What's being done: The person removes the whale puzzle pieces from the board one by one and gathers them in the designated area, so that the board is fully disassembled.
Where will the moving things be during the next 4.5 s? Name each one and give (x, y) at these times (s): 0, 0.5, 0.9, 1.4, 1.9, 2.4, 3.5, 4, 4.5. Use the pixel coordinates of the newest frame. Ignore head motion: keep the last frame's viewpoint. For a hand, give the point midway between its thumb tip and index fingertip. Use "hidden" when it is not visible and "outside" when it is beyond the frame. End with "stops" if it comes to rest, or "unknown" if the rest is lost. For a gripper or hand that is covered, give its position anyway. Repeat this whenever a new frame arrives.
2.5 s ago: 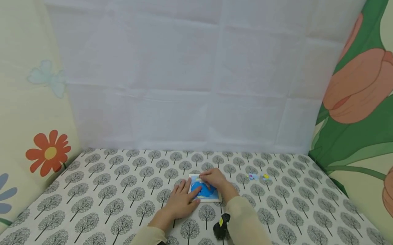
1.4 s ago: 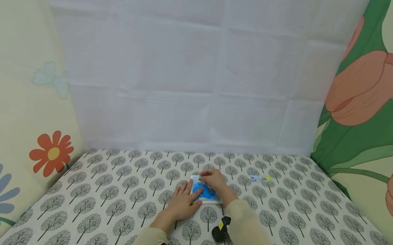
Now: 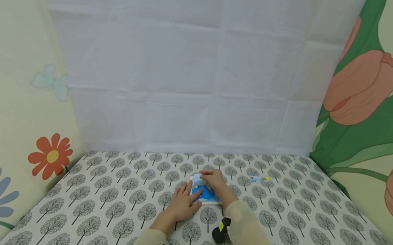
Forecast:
pale blue corner puzzle piece: (198, 178) (204, 175) (213, 173) (222, 169) (231, 168) (237, 170) (239, 176) stops
right hand: (187, 173) (192, 170) (202, 166) (212, 163) (221, 163) (226, 165) (228, 171) stops

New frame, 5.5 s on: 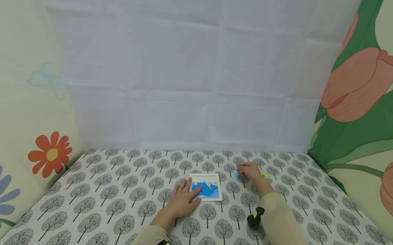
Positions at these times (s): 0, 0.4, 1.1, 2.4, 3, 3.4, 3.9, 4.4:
right hand: (224, 166) (213, 171) (203, 179) stops

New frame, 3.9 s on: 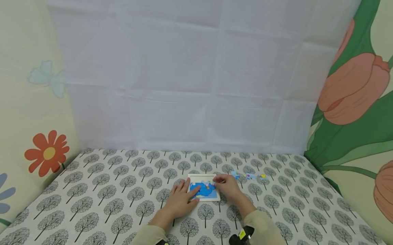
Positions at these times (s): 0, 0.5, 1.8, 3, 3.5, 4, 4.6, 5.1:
blue whale-tail puzzle piece: (212, 186) (212, 186) (212, 186) (212, 187) (212, 186) (212, 186) (213, 183) (230, 177)
right hand: (201, 181) (201, 181) (202, 181) (202, 181) (202, 181) (202, 181) (205, 177) (219, 172)

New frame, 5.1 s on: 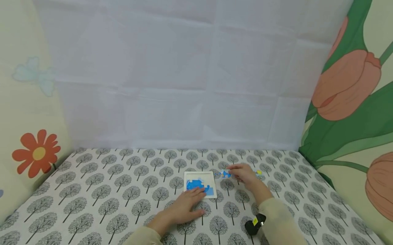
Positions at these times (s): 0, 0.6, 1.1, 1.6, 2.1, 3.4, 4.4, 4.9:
blue whale-tail puzzle piece: (226, 174) (257, 177) (264, 181) (263, 184) stops
right hand: (215, 169) (245, 171) (253, 177) (252, 180) (253, 180) (252, 173) (209, 168) (194, 175)

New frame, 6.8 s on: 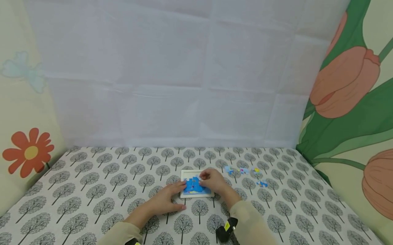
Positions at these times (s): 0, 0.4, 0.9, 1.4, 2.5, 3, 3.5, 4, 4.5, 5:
bright blue whale-body puzzle piece: (197, 182) (197, 181) (197, 181) (197, 181) (197, 181) (197, 181) (197, 181) (197, 181) (207, 176) (226, 174)
right hand: (187, 178) (188, 177) (188, 177) (188, 177) (188, 177) (188, 177) (188, 177) (188, 176) (197, 171) (216, 169)

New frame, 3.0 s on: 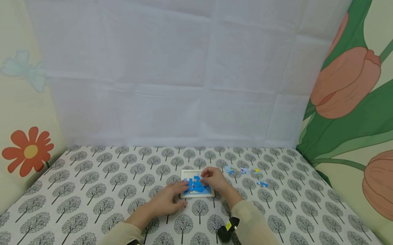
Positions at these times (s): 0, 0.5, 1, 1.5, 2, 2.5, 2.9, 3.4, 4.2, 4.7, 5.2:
bright blue whale-body puzzle piece: (198, 181) (197, 181) (198, 181) (207, 176) (226, 174) (243, 173) (247, 176) (249, 180) stops
right hand: (188, 177) (188, 177) (189, 175) (198, 171) (216, 169) (231, 168) (236, 171) (238, 175) stops

